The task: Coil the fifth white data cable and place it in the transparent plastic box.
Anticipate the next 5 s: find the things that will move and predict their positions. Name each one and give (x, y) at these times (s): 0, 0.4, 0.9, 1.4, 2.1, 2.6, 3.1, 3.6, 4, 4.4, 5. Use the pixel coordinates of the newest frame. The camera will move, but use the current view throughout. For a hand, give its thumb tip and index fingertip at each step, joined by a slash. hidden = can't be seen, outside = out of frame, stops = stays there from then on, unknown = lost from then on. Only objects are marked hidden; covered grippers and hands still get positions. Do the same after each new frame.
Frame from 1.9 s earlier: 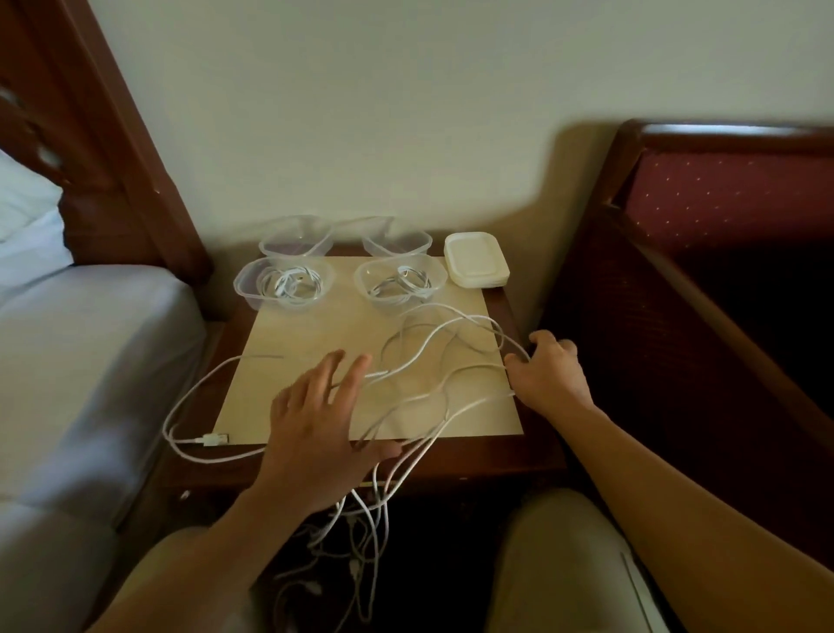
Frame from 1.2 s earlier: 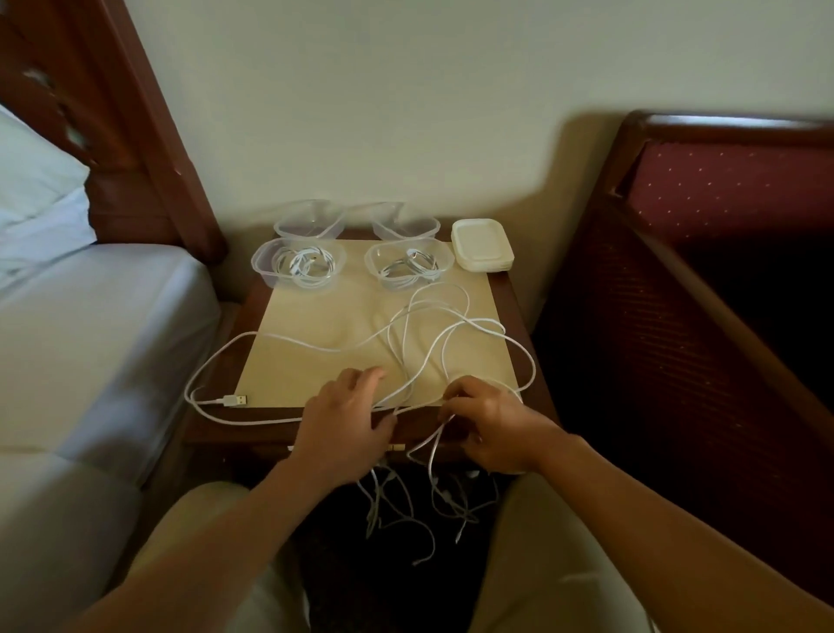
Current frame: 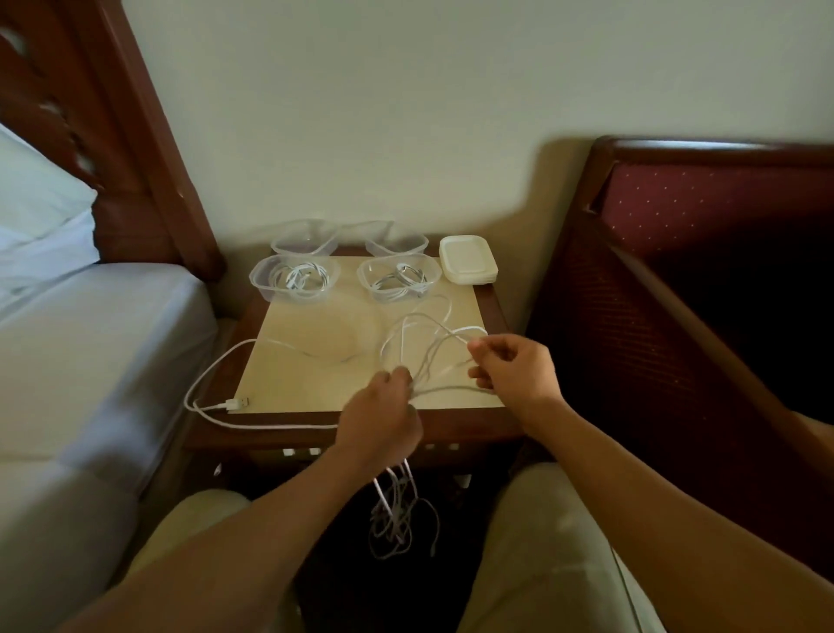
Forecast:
thick white data cable: (424, 365) (363, 341) (389, 335) (383, 339) (397, 321) (423, 325) (423, 317) (414, 321) (363, 225) (378, 253) (387, 269)
tangle of thin white cables: (401, 450) (337, 422) (383, 408) (384, 400) (387, 394) (385, 418) (385, 418) (408, 421) (424, 405) (422, 413) (428, 437)
left hand: (400, 408)/(407, 394) (397, 252)/(410, 239) (401, 385)/(380, 326) (362, 317)/(381, 296) (382, 284)/(381, 261) (390, 403)/(381, 385) (384, 405)/(369, 406) (402, 324)/(416, 333) (236, 250)/(260, 241) (301, 297)/(322, 297) (419, 332)/(394, 280)
right hand: (473, 336)/(475, 346) (481, 287)/(483, 302) (478, 356)/(485, 313) (441, 384)/(417, 345) (420, 329)/(410, 317) (478, 271)/(465, 278) (505, 241)/(497, 240) (431, 271)/(420, 271) (452, 411)/(435, 402) (473, 349)/(479, 323) (428, 252)/(405, 260)

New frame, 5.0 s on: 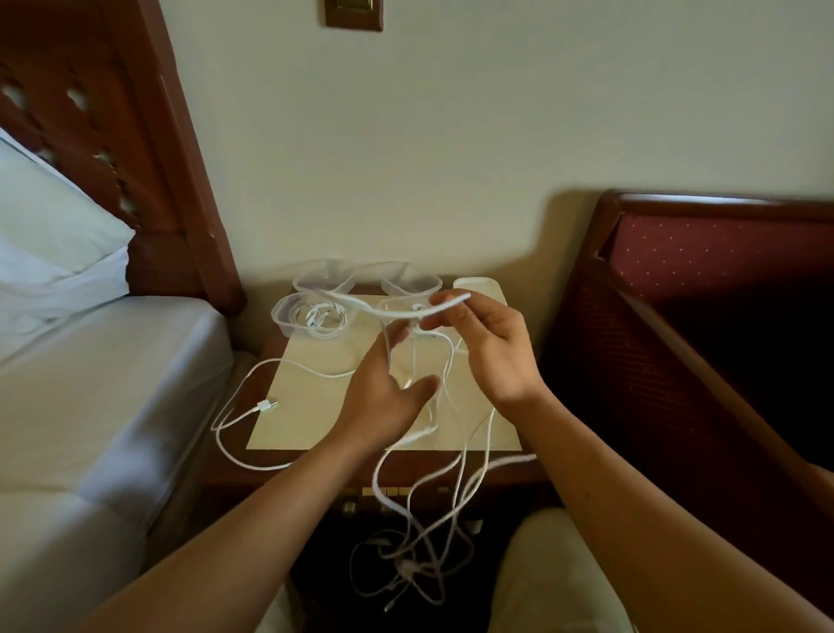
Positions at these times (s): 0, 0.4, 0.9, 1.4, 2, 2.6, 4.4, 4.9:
thick white data cable: (410, 316) (404, 363) (293, 350) (392, 402) (377, 359) (246, 251) (278, 359) (283, 388)
tangle of thin white cables: (443, 483) (443, 483) (445, 462) (443, 466) (445, 466) (468, 428) (482, 390) (477, 365)
left hand: (438, 376)/(415, 324) (402, 347)/(410, 363) (271, 319)/(289, 316) (404, 436)/(394, 403) (387, 358)/(385, 381) (242, 245)/(260, 247) (278, 340)/(299, 355) (272, 360)/(294, 378)
right hand: (451, 302)/(429, 308) (467, 422)/(464, 382) (470, 437)/(461, 435) (478, 405)/(458, 396) (437, 415)/(439, 427) (474, 409)/(480, 425) (496, 344)/(482, 352) unknown

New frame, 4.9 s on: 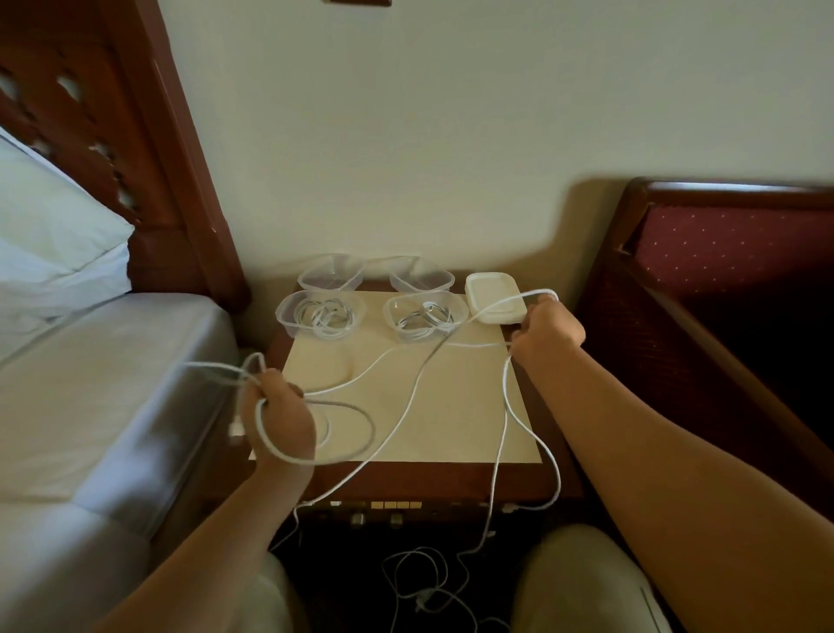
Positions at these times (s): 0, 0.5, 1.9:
thick white data cable: (287, 398) (347, 411) (349, 452)
tangle of thin white cables: (496, 375) (491, 350) (505, 442)
left hand: (275, 368)/(299, 386) (354, 378)/(360, 410) (367, 423)/(341, 425)

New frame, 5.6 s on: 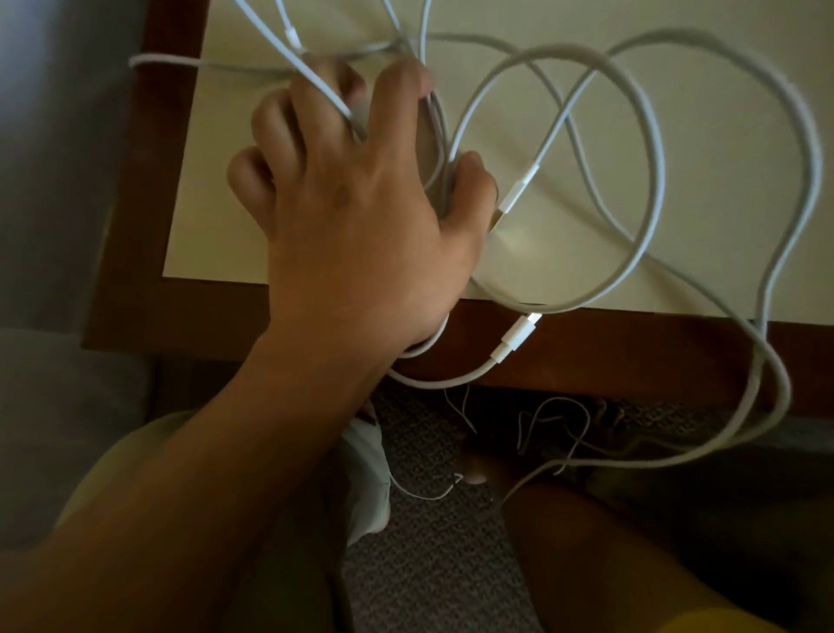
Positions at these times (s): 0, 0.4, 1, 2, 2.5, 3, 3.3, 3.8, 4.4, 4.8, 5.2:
thick white data cable: (463, 157) (461, 159) (446, 146) (264, 157) hidden hidden hidden hidden hidden hidden hidden
tangle of thin white cables: hidden hidden (578, 386) (674, 577) hidden outside outside hidden hidden hidden hidden
left hand: (464, 163)/(410, 94) (461, 161)/(411, 93) (458, 172)/(411, 120) (161, 74)/(181, 66) unknown

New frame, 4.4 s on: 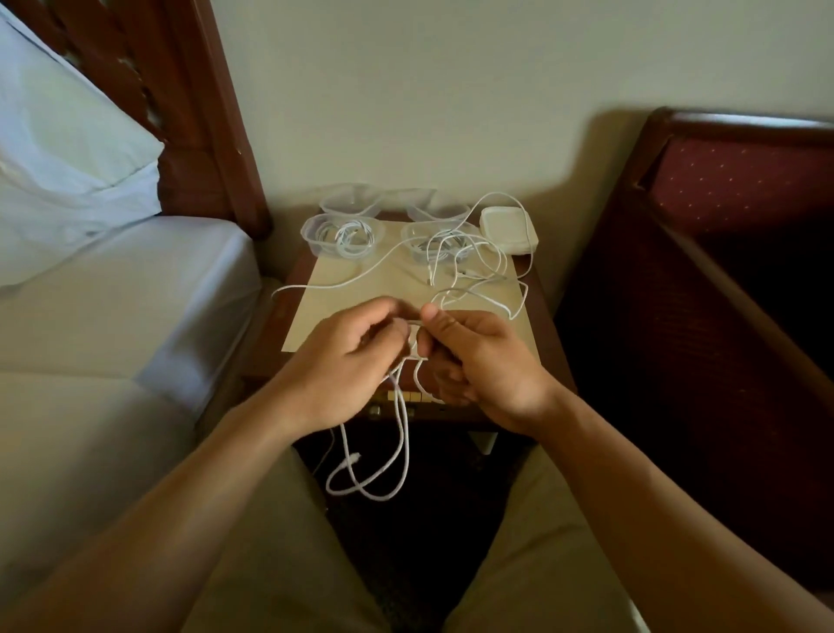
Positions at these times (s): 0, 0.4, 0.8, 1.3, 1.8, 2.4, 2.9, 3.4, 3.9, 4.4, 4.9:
thick white data cable: (391, 405) (362, 396) (372, 393) (378, 381) (379, 384) (416, 411) (430, 402) (431, 426) (410, 394) (405, 425) (406, 432)
left hand: (410, 324)/(424, 326) (368, 300)/(361, 336) (405, 361)/(411, 306) (404, 332)/(418, 344) (414, 407)/(398, 374) (402, 368)/(419, 353) (423, 386)/(439, 404) (426, 441)/(435, 446) (436, 444)/(440, 461) (415, 407)/(398, 407) (405, 375)/(405, 408)
right hand: (424, 305)/(424, 357) (420, 373)/(407, 383) (417, 304)/(397, 310) (409, 350)/(420, 349) (483, 318)/(472, 345) (467, 363)/(472, 387) (441, 366)/(421, 399) (432, 356)/(404, 363) (430, 369)/(424, 372) (410, 384)/(407, 438) (423, 366)/(398, 421)

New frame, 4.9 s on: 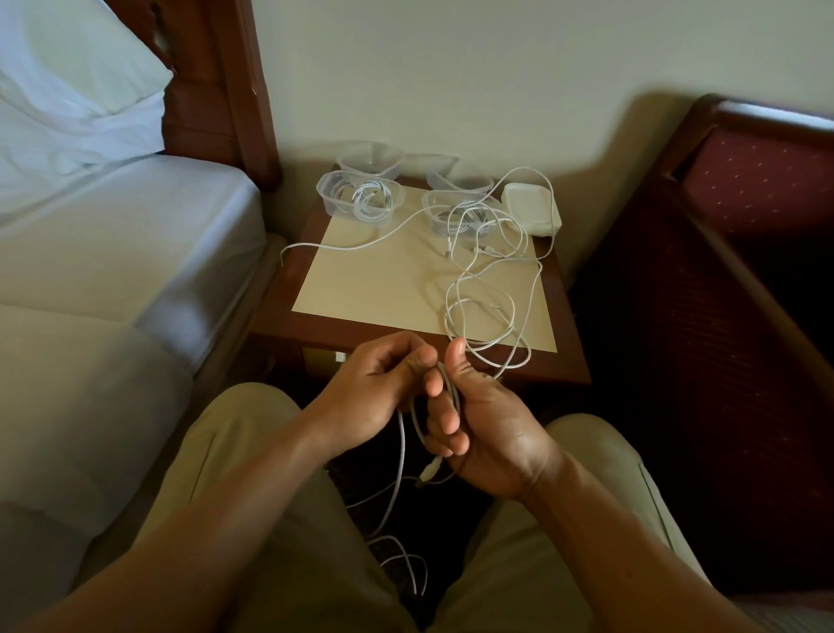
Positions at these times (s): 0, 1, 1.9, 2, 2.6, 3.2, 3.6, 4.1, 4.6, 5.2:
thick white data cable: (433, 405) (484, 373) (453, 426) (451, 421) (444, 396) (470, 361) (456, 417) (458, 364) (459, 366) (438, 416)
left hand: (436, 346)/(430, 380) (461, 399)/(480, 394) (449, 411)/(446, 405) (443, 394)/(436, 384) (432, 351)/(445, 377) (450, 402)/(470, 410) (437, 386)/(435, 385) (426, 363)/(448, 367) (449, 401)/(467, 402) (424, 363)/(429, 369)
right hand: (456, 339)/(428, 393) (513, 300)/(469, 310) (448, 395)/(442, 441) (443, 387)/(435, 433) (481, 321)/(464, 358) (471, 341)/(446, 342) (441, 372)/(436, 427) (500, 297)/(468, 324) (459, 334)/(442, 361) (447, 345)/(427, 409)

